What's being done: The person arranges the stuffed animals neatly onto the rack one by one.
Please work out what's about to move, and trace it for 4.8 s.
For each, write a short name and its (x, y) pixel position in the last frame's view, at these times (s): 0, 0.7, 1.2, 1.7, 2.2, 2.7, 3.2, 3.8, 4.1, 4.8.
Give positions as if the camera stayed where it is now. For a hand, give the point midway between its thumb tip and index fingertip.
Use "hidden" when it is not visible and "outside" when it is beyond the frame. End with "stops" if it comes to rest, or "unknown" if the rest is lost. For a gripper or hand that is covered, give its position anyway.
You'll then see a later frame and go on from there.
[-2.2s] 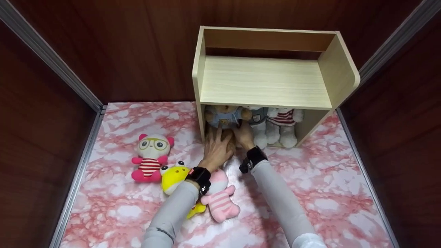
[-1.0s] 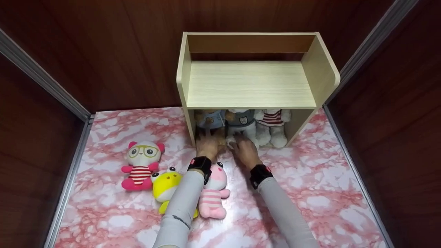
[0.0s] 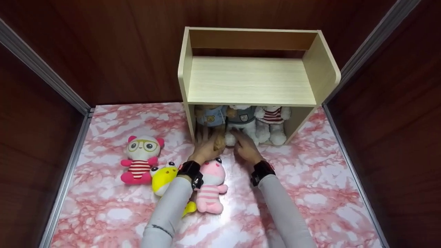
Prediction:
pink frog plush: (210, 185) (210, 185) (210, 185) (210, 185) (211, 186) (212, 186) (219, 172) (224, 164) (226, 162) (229, 159)
left hand: (224, 137) (212, 144) (207, 150) (207, 157) (208, 160) (210, 163) (214, 150) (220, 145) (220, 143) (223, 141)
right hand: (238, 134) (239, 133) (245, 134) (249, 138) (253, 142) (255, 145) (250, 146) (240, 152) (238, 152) (236, 156)

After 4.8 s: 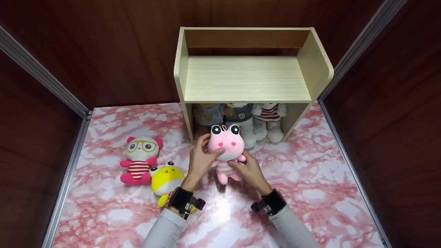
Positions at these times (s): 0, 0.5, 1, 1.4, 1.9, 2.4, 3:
pink frog plush: (226, 155) (239, 146) (255, 130) (269, 111) (289, 73) (293, 56) (291, 49)
left hand: (221, 139) (216, 138) (206, 143) (204, 145) (203, 148) (202, 150) (200, 152)
right hand: (234, 154) (247, 147) (262, 130) (277, 113) (295, 77) (299, 58) (297, 53)

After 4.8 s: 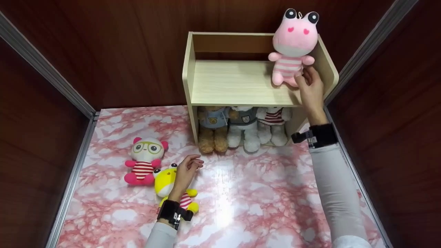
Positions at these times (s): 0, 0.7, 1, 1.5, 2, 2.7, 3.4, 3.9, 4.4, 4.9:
yellow frog plush: (169, 189) (169, 189) (169, 189) (173, 192) (174, 192) (184, 181) (206, 169) (212, 169) (214, 169) (217, 168)
left hand: (203, 157) (191, 154) (185, 159) (189, 171) (189, 173) (193, 161) (210, 150) (216, 151) stops
right hand: (306, 67) (314, 103) (308, 118) (291, 138) (282, 147) (276, 146) (241, 156) (222, 169) (222, 170) (226, 169)

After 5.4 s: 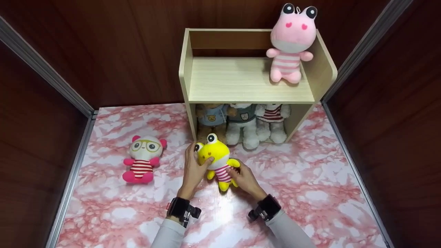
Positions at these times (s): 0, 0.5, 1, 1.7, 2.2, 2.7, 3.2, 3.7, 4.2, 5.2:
yellow frog plush: (218, 162) (223, 156) (222, 155) (225, 158) (239, 142) (254, 116) (264, 78) (262, 59) (258, 52) (257, 45)
left hand: (208, 147) (209, 148) (213, 147) (217, 150) (210, 155) (206, 157) stops
right hand: (231, 162) (234, 160) (235, 159) (233, 158) (247, 145) (262, 118) (272, 81) (271, 63) (268, 53) (266, 48)

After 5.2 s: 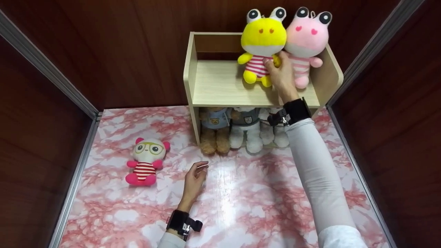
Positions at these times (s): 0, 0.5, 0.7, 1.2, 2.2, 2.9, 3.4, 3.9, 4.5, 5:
pink panda plush with glasses: (147, 161) (147, 161) (147, 161) (147, 161) (147, 161) (148, 160) (146, 161) (149, 161) (156, 156) (168, 151)
left hand: (210, 163) (212, 164) (212, 164) (206, 159) (180, 146) (154, 142) (150, 149) (153, 152) (159, 147) (172, 144)
right hand: (271, 52) (278, 55) (281, 61) (288, 84) (294, 118) (289, 127) (287, 129) (285, 133) (283, 135) (281, 134)

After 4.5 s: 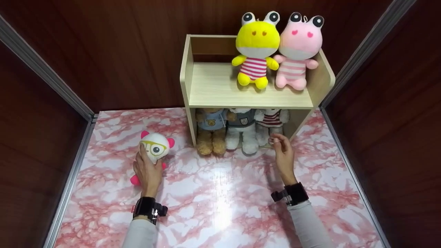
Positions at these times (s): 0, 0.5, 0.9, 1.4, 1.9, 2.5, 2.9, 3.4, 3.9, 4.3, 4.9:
pink panda plush with glasses: (152, 157) (165, 152) (176, 150) (192, 153) (203, 155) (211, 156) (214, 157) (222, 155) (226, 153) (225, 150) (219, 143)
left hand: (155, 149) (168, 145) (180, 147) (195, 152) (206, 154) (216, 156) (218, 156) (215, 154) (217, 157) (218, 158) (214, 153)
right hand: (278, 135) (276, 135) (273, 137) (266, 136) (257, 138) (236, 145) (230, 148) (238, 142) (242, 136) (243, 133) (233, 150)

